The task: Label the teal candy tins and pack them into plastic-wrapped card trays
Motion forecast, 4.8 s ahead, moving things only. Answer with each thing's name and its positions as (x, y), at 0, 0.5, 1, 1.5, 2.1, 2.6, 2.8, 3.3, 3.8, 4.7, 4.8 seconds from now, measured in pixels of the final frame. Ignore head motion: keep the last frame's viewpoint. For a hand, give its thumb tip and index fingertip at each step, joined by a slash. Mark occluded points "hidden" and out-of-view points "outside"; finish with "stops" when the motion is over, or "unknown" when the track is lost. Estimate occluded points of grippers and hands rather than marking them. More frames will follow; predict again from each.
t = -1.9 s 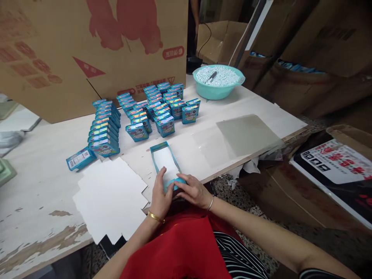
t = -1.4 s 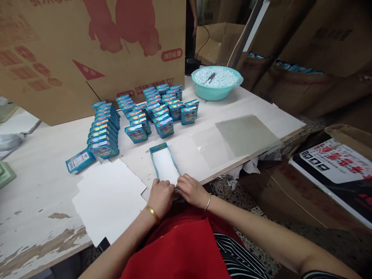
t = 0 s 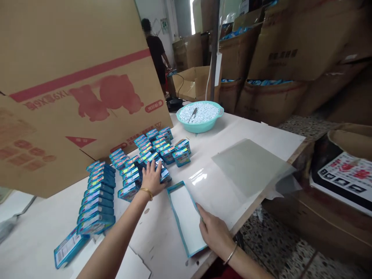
bunch of three teal candy tins: (159, 171) (162, 170) (182, 199) (177, 192) stops
bunch of three teal candy tins: (182, 153) (182, 153) (182, 153) (182, 153) (179, 161) (171, 161) (172, 160) (174, 160) (170, 157) (177, 255) (177, 252)
left hand: (166, 182)/(161, 161) (167, 179)/(156, 156) (183, 214)/(180, 180) (166, 156)/(169, 146) (166, 152)/(167, 148) (172, 169)/(171, 151) (173, 169)/(169, 151) (174, 168)/(170, 153) (172, 165)/(164, 142) outside/(169, 225) (173, 278)/(170, 223)
right hand: (204, 221)/(196, 203) (203, 220)/(197, 202) (201, 221)/(195, 203) (186, 172)/(193, 144) (180, 170)/(178, 154) (172, 174)/(174, 146) (173, 174)/(173, 147) (174, 171)/(173, 149) (190, 184)/(195, 164) (185, 213)/(184, 174) (187, 211)/(184, 171)

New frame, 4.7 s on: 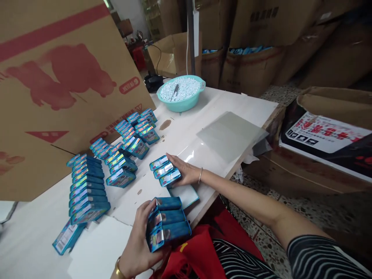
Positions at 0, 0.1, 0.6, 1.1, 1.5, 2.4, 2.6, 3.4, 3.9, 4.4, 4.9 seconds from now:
teal card tray: (179, 191) (180, 189) (178, 184) (177, 188) (175, 188) (173, 181) (175, 182) (173, 182) stops
bunch of three teal candy tins: (165, 170) (165, 170) (163, 163) stops
bunch of three teal candy tins: (167, 223) (167, 220) (167, 223) (176, 191) (176, 187) (172, 183) (173, 184) (172, 187) (171, 190) stops
clear plastic sleeve: (199, 157) (199, 157) (199, 157) (199, 157) (199, 157) (199, 157) (199, 157) (196, 163) (203, 154) (199, 170) (203, 161)
left hand: (166, 242)/(156, 201) (166, 241)/(157, 200) (161, 248)/(160, 200) (175, 204)/(165, 176) (177, 200)/(172, 174) (171, 197)/(180, 176) (168, 198)/(174, 177) (185, 202)/(181, 178) (216, 217)/(216, 203) (209, 181)/(206, 192) (212, 178)/(212, 188)
right hand: (173, 189)/(167, 154) (175, 187)/(167, 152) (172, 181)/(165, 147) (186, 185)/(183, 164) (195, 191)/(181, 179) (187, 193)/(178, 180) (186, 193)/(179, 180) (193, 176)/(193, 159) (198, 161)/(193, 158) (212, 191)/(207, 176) (221, 175)/(219, 171)

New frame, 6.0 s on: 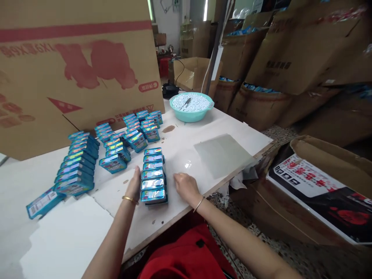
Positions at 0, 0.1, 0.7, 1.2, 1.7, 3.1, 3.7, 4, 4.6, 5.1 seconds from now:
teal card tray: (155, 182) (152, 189) (132, 229) outside (120, 258) (125, 237) stops
bunch of three teal candy tins: (153, 159) (150, 164) (130, 195) (104, 235) (125, 219) (125, 208) stops
bunch of three teal candy tins: (153, 186) (150, 194) (130, 242) outside outside (120, 257) stops
clear plastic sleeve: (185, 164) (183, 166) (156, 166) (139, 181) (133, 176) (130, 173) (129, 176) (129, 177) (134, 179) (129, 201)
right hand: (177, 179)/(175, 183) (171, 182)/(169, 185) (152, 185)/(148, 185) (141, 203)/(139, 207) (135, 195)/(133, 197) (141, 189)/(141, 193) (138, 191)/(139, 195) (136, 200)/(137, 204) (147, 205)/(149, 208) (143, 228)/(146, 230)

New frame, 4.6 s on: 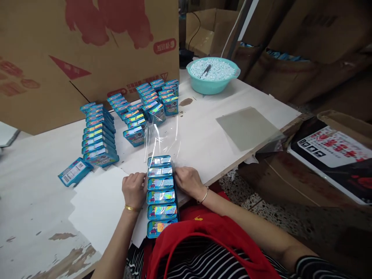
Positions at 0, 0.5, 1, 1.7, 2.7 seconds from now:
teal card tray: (163, 197) (163, 197) (159, 202) (160, 169) (179, 175)
bunch of three teal candy tins: (160, 172) (160, 172) (148, 180) (144, 156) (193, 170)
bunch of three teal candy tins: (162, 212) (162, 212) (164, 214) (169, 172) (166, 174)
clear plastic sleeve: (162, 147) (160, 168) (157, 199) (162, 171) (175, 174)
left hand: (147, 176)/(147, 181) (147, 196)/(147, 202) (162, 245)/(161, 252) (148, 190)/(147, 188) (168, 203)/(160, 176)
right hand: (177, 172)/(178, 174) (177, 190)/(179, 192) (192, 212)/(195, 218) (196, 172)/(199, 175) (191, 185)/(184, 156)

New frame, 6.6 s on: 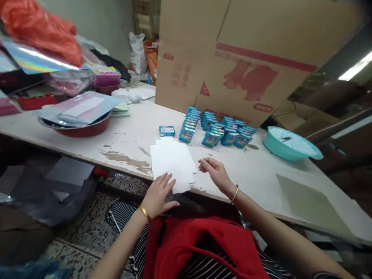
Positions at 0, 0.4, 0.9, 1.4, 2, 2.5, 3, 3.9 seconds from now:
white and teal card tray blank: (173, 163) (177, 159) (179, 156) (180, 178) (189, 175) (190, 166) (188, 158) (184, 160)
left hand: (177, 202)/(176, 182) (186, 185)/(183, 179) (184, 164)/(181, 171) (177, 208)/(184, 193) (191, 183)/(188, 189) (198, 180)/(194, 180) (196, 174)/(196, 170) (195, 177)/(194, 179)
right hand: (200, 162)/(198, 166) (215, 176)/(210, 180) (197, 186)/(196, 163) (201, 178)/(199, 183) (212, 183)/(203, 183) (210, 193)/(203, 178) (208, 177)/(208, 165) (198, 177)/(194, 174)

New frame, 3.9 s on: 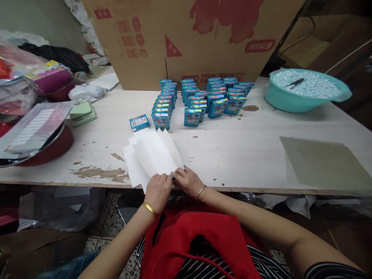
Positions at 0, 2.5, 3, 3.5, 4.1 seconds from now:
white and teal card tray blank: (160, 157) (172, 165) (181, 163) (187, 164) (184, 160)
left hand: (167, 180)/(169, 180) (165, 153)/(168, 153) (169, 149)/(172, 151) (176, 174)/(176, 177) (171, 171)/(173, 171)
right hand: (174, 177)/(170, 174) (187, 155)/(183, 156) (191, 149)/(186, 149) (190, 152)/(193, 146) (196, 168)/(194, 164)

